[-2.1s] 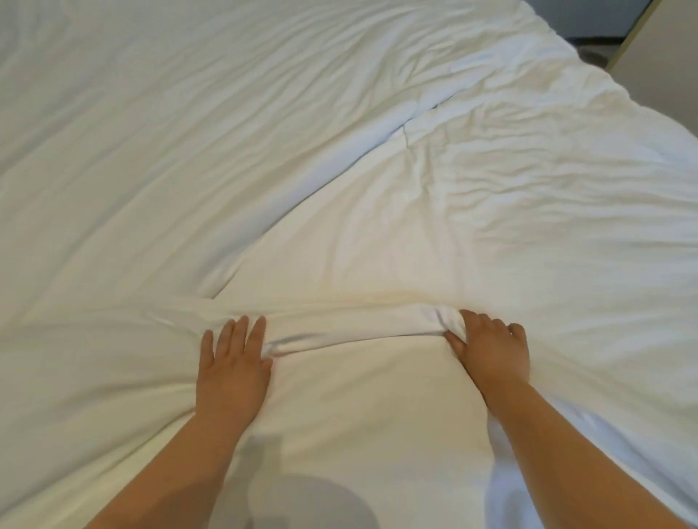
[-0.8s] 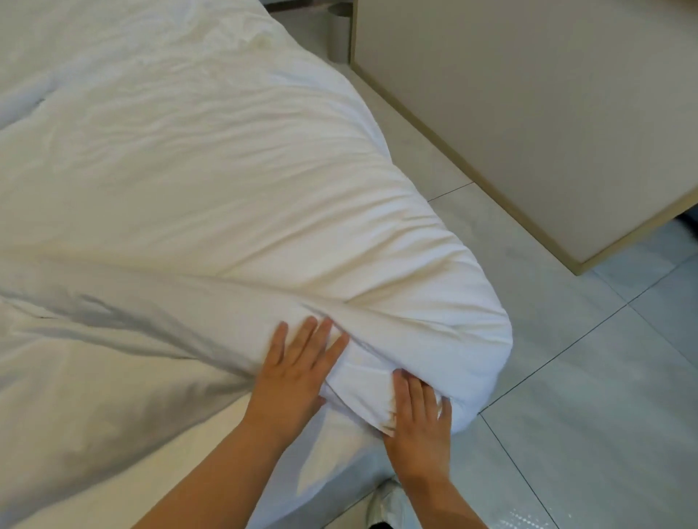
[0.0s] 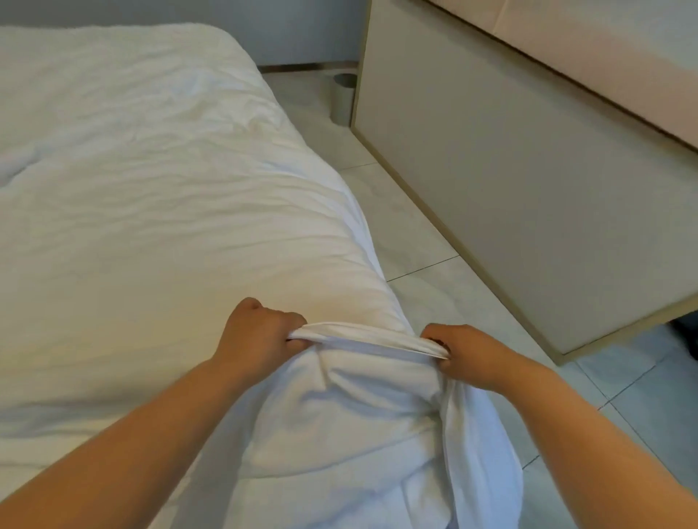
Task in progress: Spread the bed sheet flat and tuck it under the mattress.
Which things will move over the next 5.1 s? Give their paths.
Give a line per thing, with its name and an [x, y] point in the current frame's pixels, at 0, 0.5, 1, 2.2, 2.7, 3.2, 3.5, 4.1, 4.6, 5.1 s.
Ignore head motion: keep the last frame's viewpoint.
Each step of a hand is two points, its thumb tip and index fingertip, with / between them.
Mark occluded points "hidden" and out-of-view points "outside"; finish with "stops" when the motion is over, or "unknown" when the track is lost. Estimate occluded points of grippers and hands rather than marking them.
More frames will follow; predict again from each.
white duvet: [185, 240] [241, 224] [233, 187] [270, 278] [299, 329] [233, 236] [242, 226] [224, 236] [180, 187] [170, 208]
left hand: [305, 333]/[281, 350] [331, 274]/[306, 270] [277, 208]/[260, 206] [367, 427]/[383, 383] [461, 518]/[441, 484] [299, 301]/[270, 273] [247, 280]/[253, 311] [276, 313]/[256, 332] [191, 224]/[186, 216] [180, 247]/[163, 245]
right hand: [434, 356]/[427, 357] [408, 310]/[407, 271] [370, 212]/[363, 198] [443, 362]/[431, 348] [502, 436]/[479, 398] [427, 313]/[412, 286] [374, 286]/[357, 272] [361, 287]/[367, 289] [330, 213]/[335, 214] [247, 249]/[262, 254]

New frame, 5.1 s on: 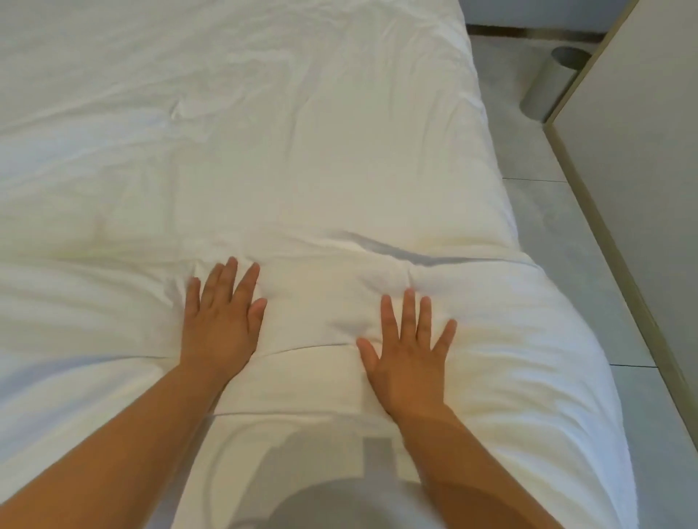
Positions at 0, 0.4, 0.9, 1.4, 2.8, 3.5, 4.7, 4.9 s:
white duvet: [273, 229] [111, 238] outside outside [94, 208] [94, 208] outside outside
left hand: [264, 297]/[251, 269] [79, 412]/[96, 396] outside outside outside outside outside outside
right hand: [363, 327]/[381, 324] [373, 326]/[393, 282] outside outside outside outside outside outside

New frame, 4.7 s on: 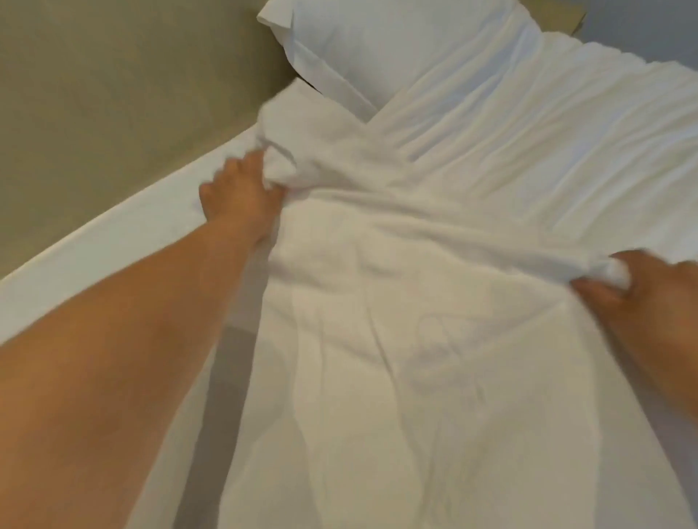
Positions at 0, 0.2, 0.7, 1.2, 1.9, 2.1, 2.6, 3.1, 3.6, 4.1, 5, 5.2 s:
white duvet: [458, 284] [451, 276] [441, 317] [568, 493] outside outside outside hidden hidden hidden hidden hidden
left hand: [281, 183]/[257, 151] [299, 237]/[280, 208] [182, 420]/[186, 349] outside unknown
right hand: [562, 285]/[596, 290] [515, 330]/[540, 304] [523, 445]/[538, 404] outside unknown

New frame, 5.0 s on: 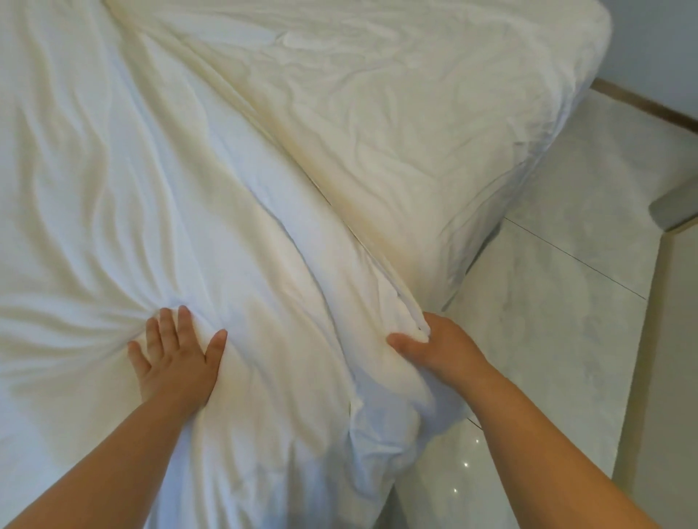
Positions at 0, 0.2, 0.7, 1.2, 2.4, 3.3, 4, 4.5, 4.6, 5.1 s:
white duvet: [251, 196] [240, 162] [357, 57] [356, 82] [305, 106] [383, 83] [348, 61] [343, 43] [316, 77] [232, 39]
left hand: [217, 328]/[177, 302] [221, 315]/[190, 289] [447, 194]/[446, 192] [479, 208]/[463, 174] [327, 362]/[266, 424] [348, 381]/[374, 386] [449, 123]/[409, 135] [473, 110]/[464, 118] [432, 106]/[412, 113] [277, 55]/[232, 84]
right hand: [384, 327]/[393, 317] [417, 318]/[427, 303] [515, 238]/[492, 236] [528, 232]/[514, 230] [423, 167]/[431, 147] [505, 42]/[497, 64] [404, 76]/[405, 101] [417, 63]/[412, 65] [404, 75]/[401, 79] [297, 7]/[300, 37]

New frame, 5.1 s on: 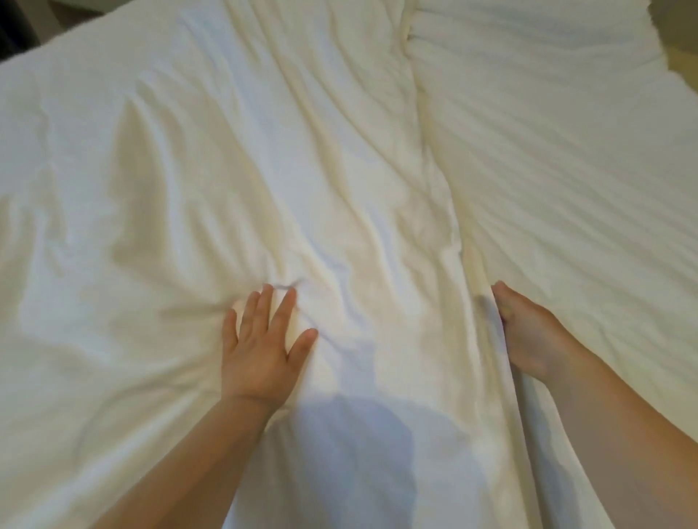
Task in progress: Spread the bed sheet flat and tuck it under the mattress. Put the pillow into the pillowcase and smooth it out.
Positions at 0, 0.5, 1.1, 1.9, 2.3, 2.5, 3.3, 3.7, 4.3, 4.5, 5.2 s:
white duvet: [371, 229] [346, 178] [369, 190] [387, 272] [284, 318] [65, 386] [154, 232] [173, 184] [173, 184] [173, 184] [330, 58]
left hand: [314, 332]/[287, 278] [307, 258]/[287, 260] [317, 266]/[306, 235] outside/[203, 518] outside outside unknown
right hand: [484, 273]/[467, 293] [411, 138]/[424, 136] [458, 177]/[490, 177] [499, 510]/[531, 445] outside outside outside outside outside outside [161, 24]/[202, 29]

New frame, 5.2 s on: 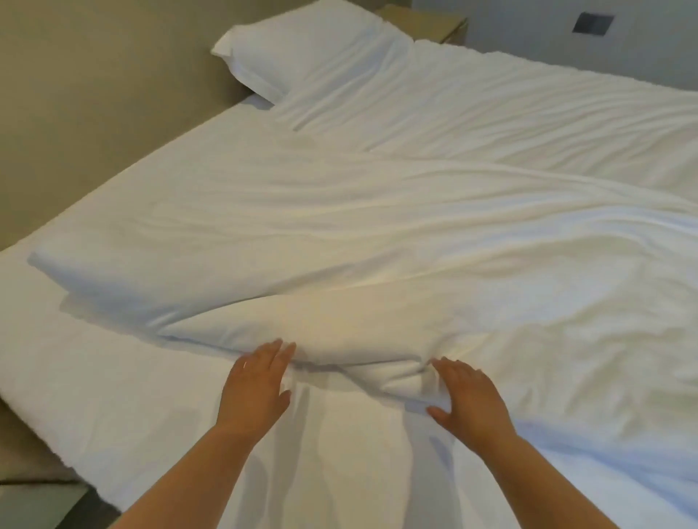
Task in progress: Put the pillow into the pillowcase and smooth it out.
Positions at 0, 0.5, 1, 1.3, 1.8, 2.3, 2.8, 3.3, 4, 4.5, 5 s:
white duvet: [447, 240] [393, 245] [388, 266] [335, 237] [287, 192] [276, 166] [294, 185] [305, 173] [392, 223] [549, 297] [674, 308]
left hand: [278, 440]/[283, 373] [263, 353]/[272, 332] [204, 429]/[241, 425] [190, 278]/[195, 283] [182, 216]/[166, 192] [174, 168]/[177, 179] [215, 190]/[207, 180] [229, 198]/[241, 192] [276, 240]/[283, 232] [380, 337]/[375, 320] outside/[636, 497]
right hand: [418, 435]/[432, 371] [432, 391]/[418, 356] [445, 502]/[419, 461] [352, 350]/[364, 317] [261, 154]/[290, 136] [276, 108]/[287, 107] [290, 146]/[306, 136] [274, 191]/[296, 207] [407, 304]/[430, 319] outside outside

